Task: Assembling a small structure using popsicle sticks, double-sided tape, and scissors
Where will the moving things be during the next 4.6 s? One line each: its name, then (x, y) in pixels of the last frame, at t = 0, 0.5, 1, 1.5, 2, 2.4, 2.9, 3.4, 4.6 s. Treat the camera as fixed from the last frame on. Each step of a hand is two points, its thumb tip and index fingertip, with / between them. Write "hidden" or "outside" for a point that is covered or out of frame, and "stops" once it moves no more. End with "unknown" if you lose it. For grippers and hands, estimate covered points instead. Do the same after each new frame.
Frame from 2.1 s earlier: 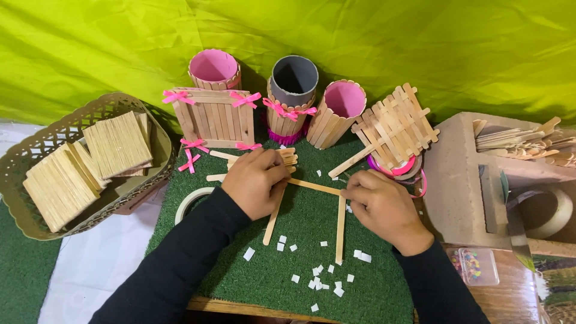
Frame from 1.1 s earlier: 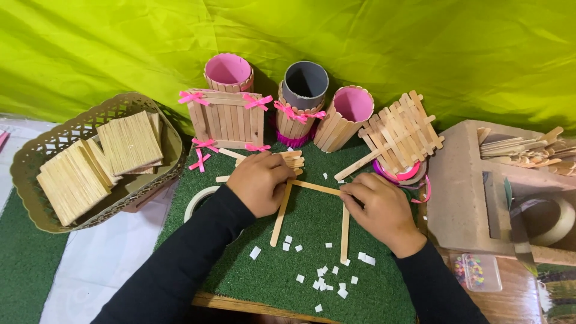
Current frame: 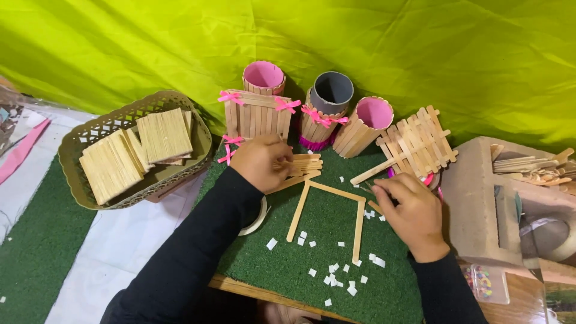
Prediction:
black-handled scissors: (371, 191) (381, 196) (382, 202) (381, 203) (381, 207) (393, 206) (423, 185) (421, 186) (359, 204)
roll of white double-sided tape: (254, 218) (254, 218) (254, 218) (228, 198) (221, 215) (247, 226) (247, 226) (247, 226) (309, 166)
wooden popsicle stick: hidden hidden (293, 147) (281, 162) (284, 162) (286, 154) (300, 189) (332, 242) (326, 247)
left hand: (286, 170)/(288, 162) (285, 180)/(281, 175) (280, 158)/(277, 156) (262, 222)/(249, 203) (270, 201)/(261, 180) (276, 176)/(272, 162) (286, 207)/(290, 197) (318, 264)/(318, 255) (290, 164)/(292, 150)
right hand: (377, 187)/(374, 185) (385, 212)/(389, 205) (401, 222)/(393, 194) (397, 224)/(396, 198) (395, 227)/(393, 204) (407, 225)/(403, 198) (409, 212)/(437, 177) (396, 210)/(430, 178) (356, 237)/(364, 197)

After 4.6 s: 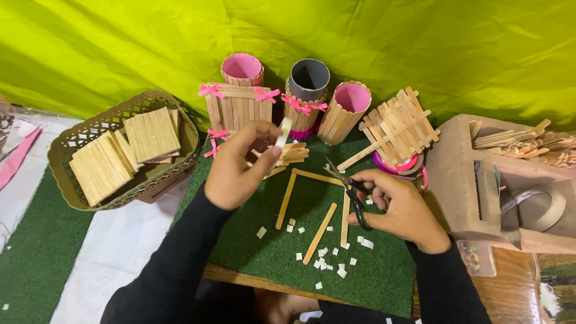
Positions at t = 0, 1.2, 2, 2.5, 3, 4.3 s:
black-handled scissors: (349, 188) (337, 184) (333, 187) (333, 188) (332, 189) (339, 187)
roll of white double-sided tape: (280, 140) (296, 149) (300, 153) (306, 157) (306, 157) (240, 169)
left hand: (277, 150)/(278, 136) (297, 182)/(301, 168) (300, 184)/(303, 175) (302, 189)/(307, 180) (302, 189)/(305, 180) (261, 197)/(257, 185)
right hand: (347, 220)/(354, 182) (358, 212)/(348, 172) (347, 217)/(344, 176) (345, 216)/(340, 177) (347, 216)/(341, 180) (346, 202)/(349, 178)

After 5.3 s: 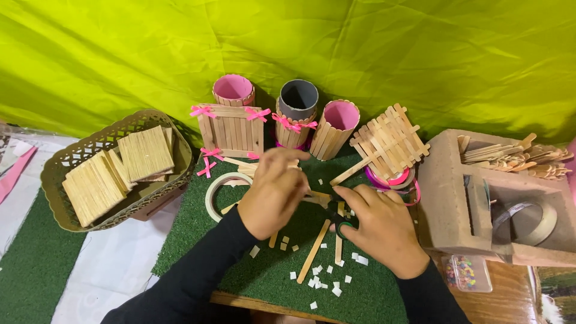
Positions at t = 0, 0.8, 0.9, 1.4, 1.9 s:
black-handled scissors: (331, 207) (343, 211) (344, 210) (369, 180) (367, 183)
left hand: (303, 187)/(299, 187) (308, 212)/(322, 202) (308, 211)/(322, 202) (319, 219)/(333, 189) (314, 219)/(316, 198)
right hand: (344, 225)/(338, 186) (329, 206)/(335, 192) (330, 206)/(337, 191) (341, 199)/(358, 179) (350, 201)/(362, 184)

